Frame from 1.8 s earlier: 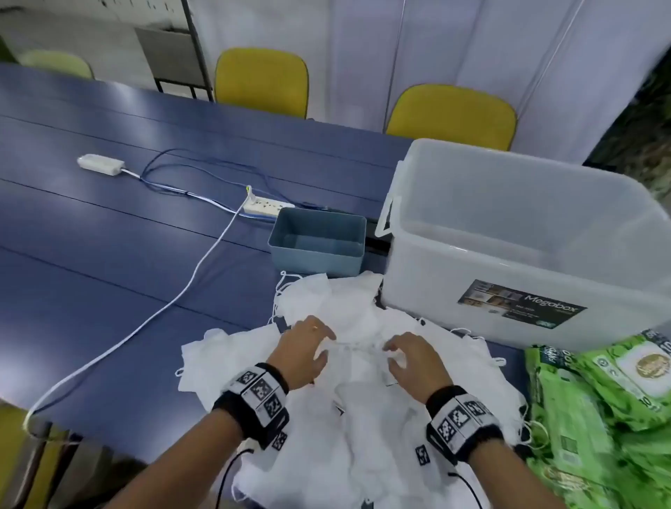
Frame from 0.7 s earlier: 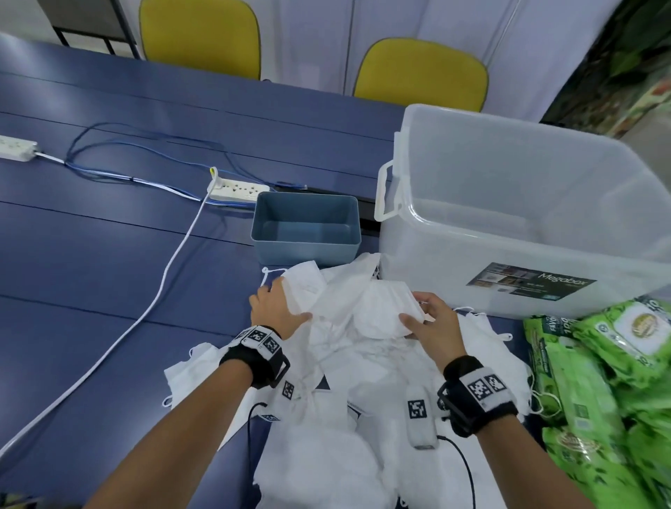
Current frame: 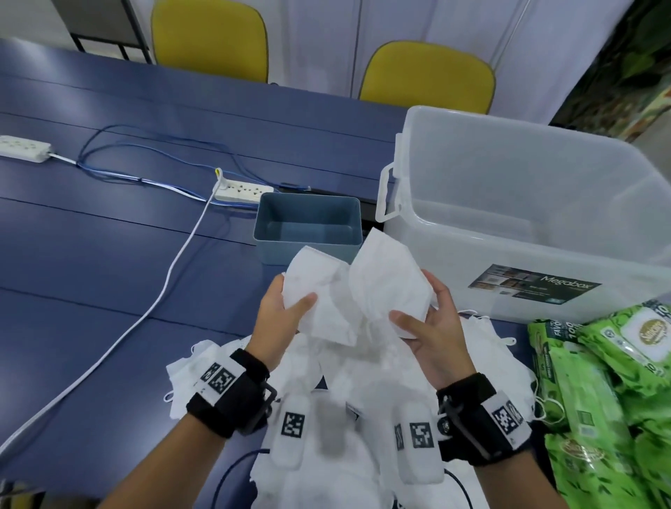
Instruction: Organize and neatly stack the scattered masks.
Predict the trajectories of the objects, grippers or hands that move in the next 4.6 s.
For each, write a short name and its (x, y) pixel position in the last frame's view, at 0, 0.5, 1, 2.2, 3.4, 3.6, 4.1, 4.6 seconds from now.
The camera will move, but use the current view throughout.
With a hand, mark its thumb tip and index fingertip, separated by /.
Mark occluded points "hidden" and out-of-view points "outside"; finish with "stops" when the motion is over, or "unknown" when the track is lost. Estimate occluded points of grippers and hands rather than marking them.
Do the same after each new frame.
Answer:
stack of white folded masks: (321, 294) (329, 289) (345, 290) (377, 305) (340, 355) (329, 354) (316, 353) (317, 346)
white folded face mask: (388, 281) (382, 287) (398, 290) hidden hidden hidden hidden hidden
white folded face mask: hidden hidden hidden hidden hidden (400, 324) (387, 339) (412, 313)
left hand: (312, 292)/(307, 280) (327, 299)/(334, 287) (332, 308)/(340, 315) (358, 291)/(348, 283) (343, 355)/(329, 335) (323, 345)/(316, 327) (307, 351)/(288, 313) (303, 338)/(315, 326)
right hand: (390, 317)/(413, 275) (382, 318)/(400, 291) (402, 315)/(405, 288) (386, 319)/(407, 297) (353, 354)/(363, 330) (360, 341)/(369, 329) (388, 370)/(397, 343) (426, 315)/(438, 300)

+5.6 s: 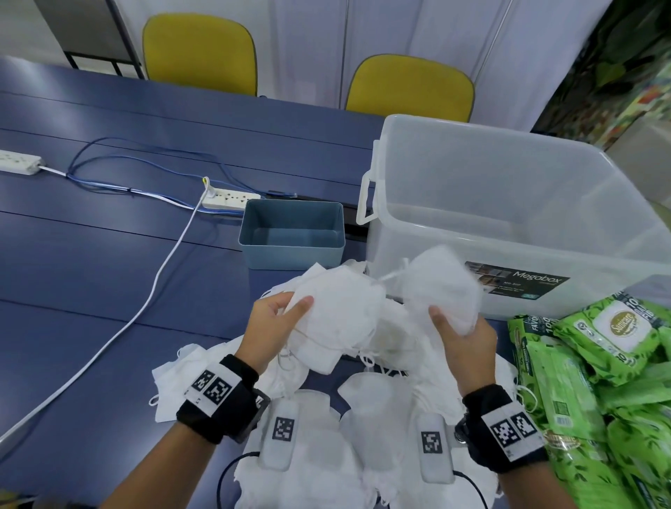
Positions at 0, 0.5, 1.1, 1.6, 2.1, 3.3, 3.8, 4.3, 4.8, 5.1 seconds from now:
stack of white folded masks: (333, 315) (334, 344) (334, 366) (351, 357) (362, 313) (349, 310) (354, 305) (362, 322) (348, 349) (340, 348)
white folded face mask: (442, 289) (392, 312) hidden hidden hidden hidden hidden hidden hidden hidden
left hand: (310, 296)/(315, 311) (328, 322)/(316, 340) (346, 351)/(339, 355) (338, 318)/(328, 342) (333, 306)/(339, 318) (316, 285)/(347, 296) (324, 292)/(328, 308) (325, 289)/(340, 319) (353, 339)/(341, 304) (339, 338)/(337, 314)
right hand: (429, 311)/(437, 302) (392, 326)/(399, 313) (377, 339)/(362, 305) (369, 336)/(395, 350) (389, 306)/(399, 330) (383, 344)/(360, 310) (412, 314)/(408, 286) (411, 298)/(414, 288) (366, 314)/(379, 313) (368, 310)/(375, 317)

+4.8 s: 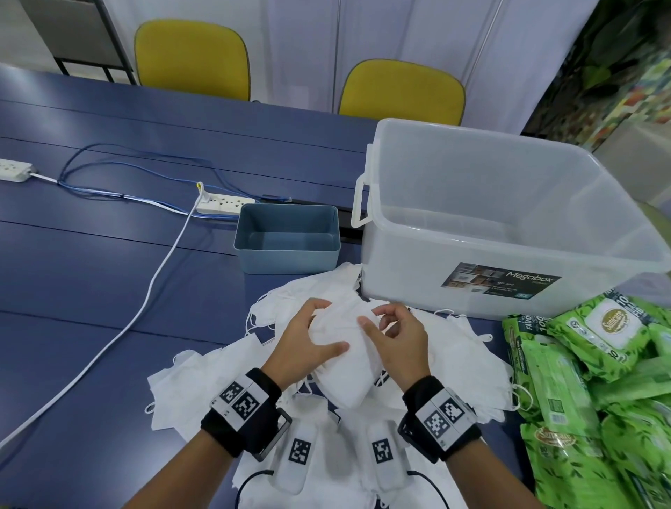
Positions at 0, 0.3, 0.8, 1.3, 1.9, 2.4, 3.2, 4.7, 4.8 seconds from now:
stack of white folded masks: (345, 352) (337, 351) (321, 330) (324, 338) (315, 328) (310, 324) (346, 334) (325, 318) (326, 319)
white folded face mask: hidden (371, 421) (375, 429) (395, 388) (379, 366) (382, 354) (397, 383) (379, 360) (377, 359)
left hand: (349, 342)/(337, 307) (335, 341)/(333, 317) (314, 317)/(316, 304) (314, 323)/(317, 310) (303, 318)/(305, 304) (300, 318)/(303, 305) (349, 333)/(339, 321) (304, 311)/(315, 307) (299, 316)/(325, 301)
right hand: (362, 317)/(375, 315) (364, 312)/(371, 320) (384, 460)/(374, 388) (385, 376)/(400, 350) (398, 374)/(407, 342) (392, 366)/(408, 365) (384, 341)/(391, 347) (379, 350)/(404, 361) (379, 355)/(404, 367)

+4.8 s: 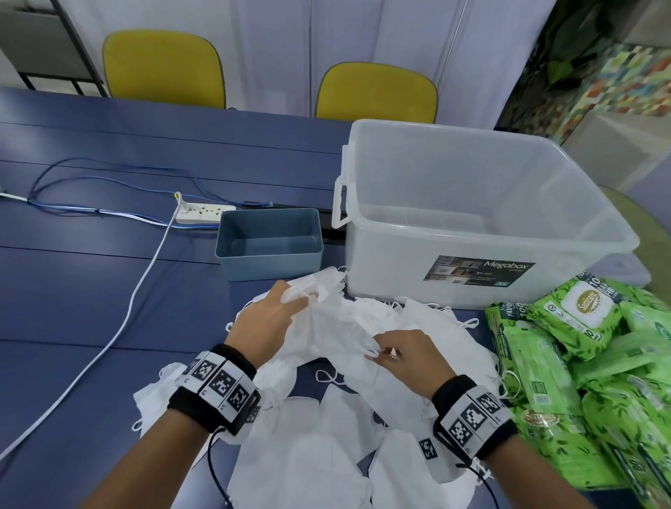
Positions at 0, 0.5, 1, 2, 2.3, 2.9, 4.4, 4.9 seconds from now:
stack of white folded masks: (311, 320) (309, 321) (329, 331) (334, 338) (333, 356) (330, 345) (337, 334) (312, 336)
white folded face mask: (362, 355) (364, 336) (371, 375) (379, 385) (382, 386) (379, 338) hidden (364, 321)
left hand: (284, 320)/(309, 303) (293, 326)/(312, 283) (325, 348)/(336, 333) (330, 332)/(323, 324) (345, 356)/(339, 342) (326, 324)/(336, 331) (330, 318)/(331, 318) (291, 288)/(316, 319)
right hand: (366, 352)/(390, 361) (374, 338)/(395, 351) (358, 351)/(375, 357) (369, 323)/(383, 330) (352, 338)/(360, 341) (409, 285)/(400, 310) (352, 330)/(367, 319) (387, 328)/(385, 323)

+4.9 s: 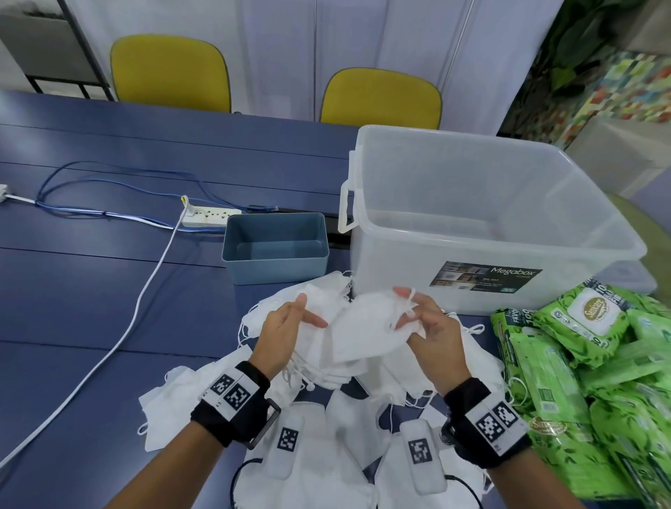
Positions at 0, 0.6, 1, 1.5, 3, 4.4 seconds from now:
stack of white folded masks: (320, 341) (335, 342) (344, 352) (349, 326) (266, 320) (306, 321)
white folded face mask: (372, 326) (375, 341) hidden hidden hidden hidden
bunch of white masks: hidden hidden (317, 471) (317, 471) (283, 496) (390, 340)
left hand: (299, 293)/(324, 324) (328, 325)/(320, 328) (345, 336)/(340, 339) (353, 325)/(350, 309) (267, 318)/(256, 303) (306, 320)/(294, 282)
right hand: (395, 333)/(393, 329) (387, 329)/(390, 322) (355, 337)/(365, 330) (375, 313)/(378, 317) outside/(304, 429) (437, 309)/(423, 290)

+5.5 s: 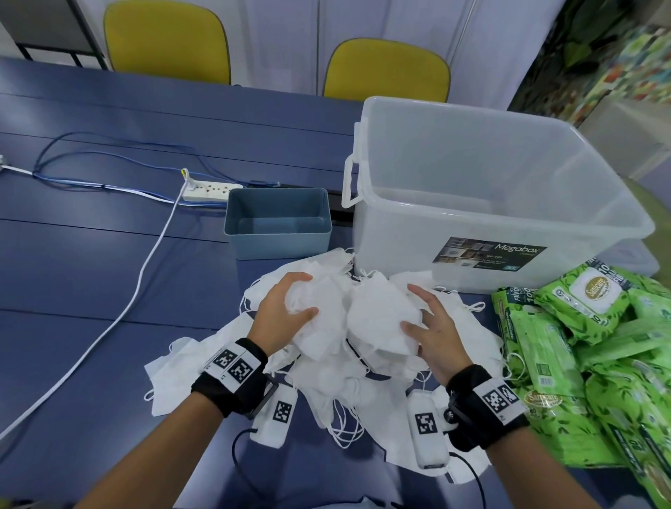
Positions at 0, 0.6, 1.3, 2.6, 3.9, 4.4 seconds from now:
stack of white folded masks: (319, 313) (330, 311) (338, 338) (376, 340) (366, 305) (356, 303)
bunch of white masks with ear loops: (183, 367) (183, 367) (183, 367) (244, 347) (293, 301) (296, 315)
left hand: (314, 309)/(311, 281) (319, 287)/(319, 282) (330, 332)/(321, 301) (264, 344)/(256, 331) (282, 286)/(289, 281) (316, 263)/(312, 255)
right hand: (400, 325)/(404, 289) (347, 326)/(350, 302) (331, 351)/(342, 317) (368, 341)/(398, 298) (391, 294)/(387, 303) (382, 293)/(378, 296)

